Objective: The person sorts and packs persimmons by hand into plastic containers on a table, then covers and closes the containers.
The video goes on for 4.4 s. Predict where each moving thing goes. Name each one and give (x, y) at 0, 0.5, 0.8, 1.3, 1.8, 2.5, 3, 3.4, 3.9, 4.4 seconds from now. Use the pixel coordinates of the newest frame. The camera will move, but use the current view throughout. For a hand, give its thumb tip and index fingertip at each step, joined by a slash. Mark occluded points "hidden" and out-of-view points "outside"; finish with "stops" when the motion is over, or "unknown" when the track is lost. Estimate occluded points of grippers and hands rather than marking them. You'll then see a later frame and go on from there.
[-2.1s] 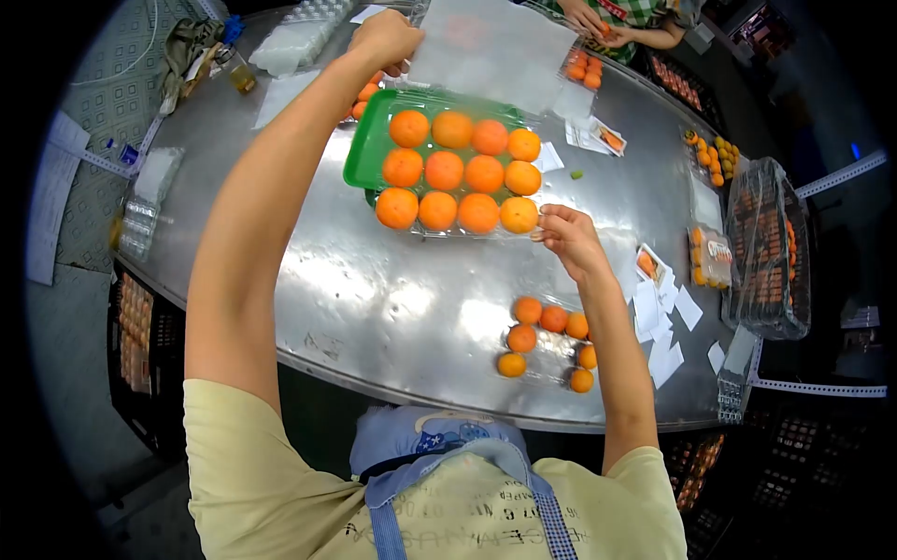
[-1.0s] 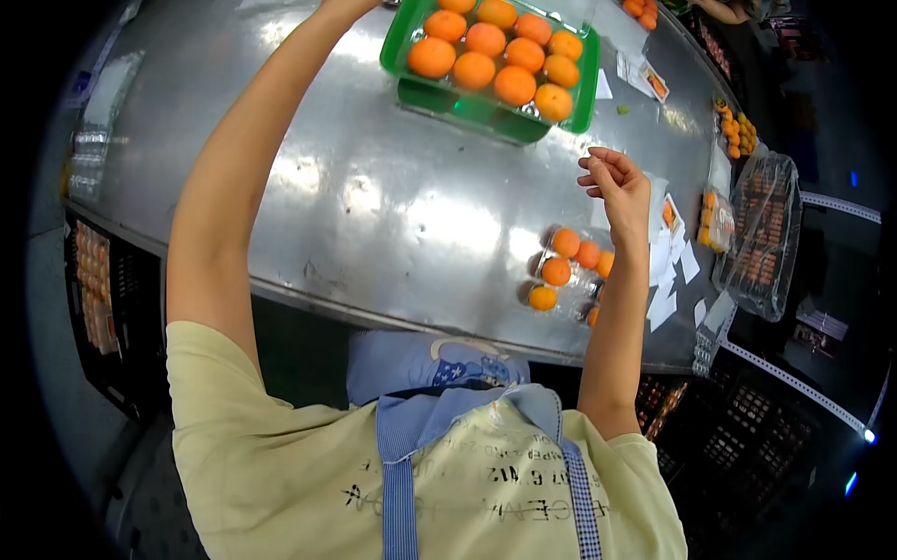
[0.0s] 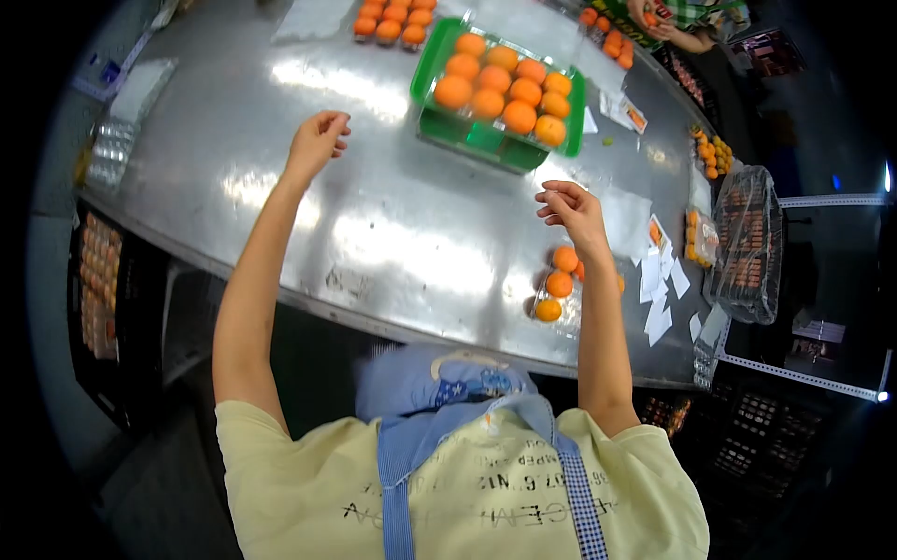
clear plastic clamshell of persimmons: (505, 88) (506, 92) (507, 90) (555, 118) (641, 300) (650, 329) stops
large reddish-orange persimmon: (453, 92) (448, 103) (446, 102) (477, 137) (599, 314) (622, 344) (650, 345) (648, 346) (641, 348) (640, 347)
small orange persimmon: (486, 105) (482, 114) (481, 114) (521, 148) (617, 322) (633, 346) (644, 347) (654, 348) stops
left hand: (344, 115)/(348, 117) (464, 14)/(455, 17) (480, 14)/(467, 16) (516, 10)/(506, 17) (646, 211)/(638, 212) (638, 268)/(629, 265) (654, 310)/(657, 297) (645, 350)/(656, 333) (635, 358)/(650, 339) (634, 359)/(647, 337)
right hand: (551, 193)/(546, 185) (566, 131)/(564, 132) (568, 128)/(565, 130) (618, 170)/(614, 165) (664, 331)/(662, 327) (670, 350)/(667, 347) (650, 351)/(659, 340) (672, 350)/(674, 349) (670, 347)/(675, 344) (648, 359)/(661, 343)

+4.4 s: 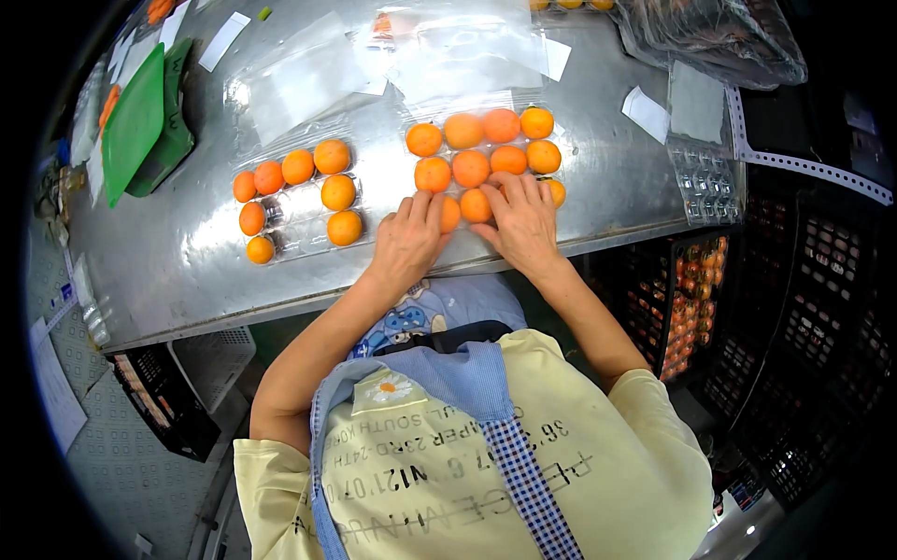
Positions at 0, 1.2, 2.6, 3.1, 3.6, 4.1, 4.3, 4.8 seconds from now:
clear plastic clamshell of persimmons: (488, 167) (488, 167) (488, 167) (490, 159) (485, 163) (486, 161) (484, 159) (479, 148)
large reddish-orange persimmon: (446, 214) (422, 216) (469, 190) stops
small orange persimmon: (475, 206) hidden (427, 193) stops
left hand: (445, 238)/(441, 194) (435, 237)/(427, 193) (417, 209)/(409, 190) (397, 177)/(400, 170) (424, 193)/(405, 188) (421, 196)/(409, 195) (425, 203)/(414, 198) (441, 194)/(444, 196)
right hand: (481, 227)/(488, 188) (470, 219)/(472, 185) (543, 28)/(536, 28) (574, 162)/(559, 136) (576, 195)/(572, 171) (523, 215)/(513, 212) (524, 210)/(514, 209) (518, 200)/(512, 199)

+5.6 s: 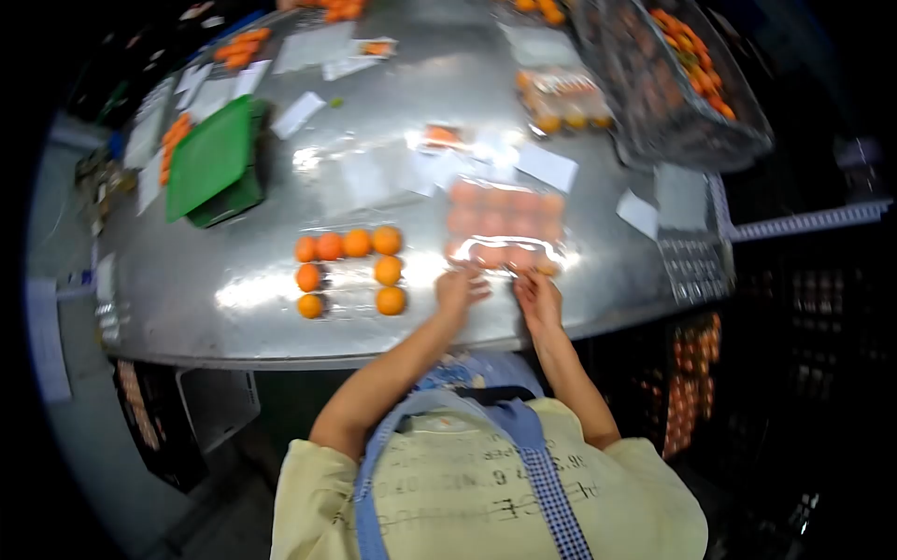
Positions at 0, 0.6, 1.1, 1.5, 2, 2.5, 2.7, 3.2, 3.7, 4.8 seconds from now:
clear plastic clamshell of persimmons: (505, 227) (507, 230) (507, 231) (509, 239) (508, 260) stops
large reddish-orange persimmon: (489, 255) (489, 255) (489, 255) (501, 257) (499, 284) stops
small orange persimmon: (460, 251) (460, 251) (460, 251) (471, 257) (468, 285) stops
stack of printed fruit labels: (446, 137) (446, 137) (446, 137) (446, 137) (446, 137) (450, 140) (452, 150) (494, 165) (560, 170) (568, 175)
single printed fruit label: hidden hidden hidden hidden hidden hidden hidden hidden (486, 160) (488, 231)
left hand: (475, 264)/(476, 272) (445, 261)/(432, 252) (449, 231)/(448, 235) (454, 247)/(453, 257) (451, 277)/(448, 279) (437, 274)/(436, 258) (436, 276)/(437, 263) (451, 278)/(454, 268) (451, 275)/(455, 266) (464, 212)/(454, 221)
right hand: (533, 273)/(528, 273) (535, 272)/(530, 276) (573, 256)/(570, 260) (567, 254)/(565, 260) (571, 272)/(570, 271) (468, 150)/(498, 132) (469, 161)/(495, 144) (511, 178)/(523, 160) (567, 168)/(581, 145) (521, 214)/(524, 208)

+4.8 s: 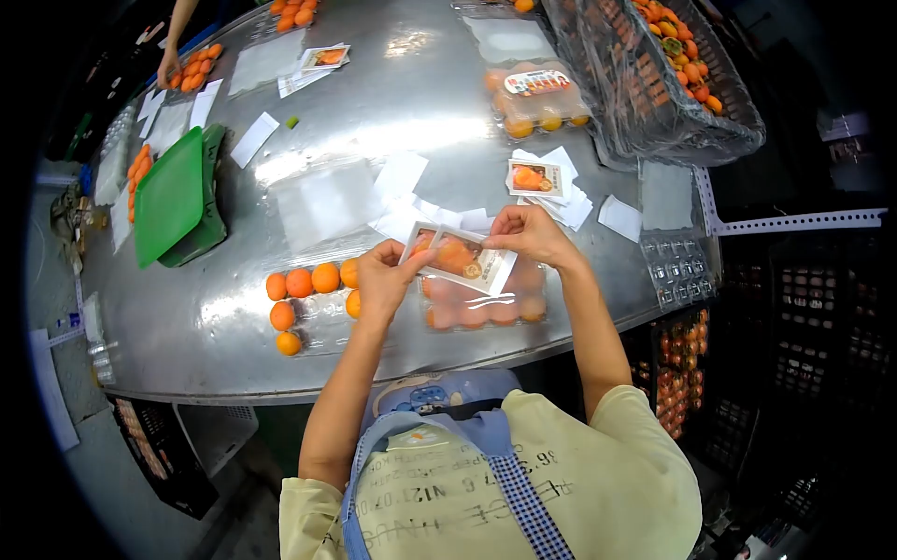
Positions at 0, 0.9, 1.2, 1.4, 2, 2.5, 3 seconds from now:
single printed fruit label: (458, 256) (416, 276) (406, 314) (401, 313) (416, 320) (413, 318) (425, 308)
left hand: (428, 248)/(418, 257) (399, 292)/(370, 262) (420, 303)/(413, 295) (422, 308)/(417, 299) (420, 326)/(430, 324) (401, 314)/(414, 321) (393, 317)/(413, 330)
right hand: (490, 242)/(494, 234) (446, 265)/(444, 253) (430, 303)/(429, 284) (430, 319)/(432, 301) (449, 347)/(453, 336) (441, 353)/(438, 350) (428, 344)/(428, 347)

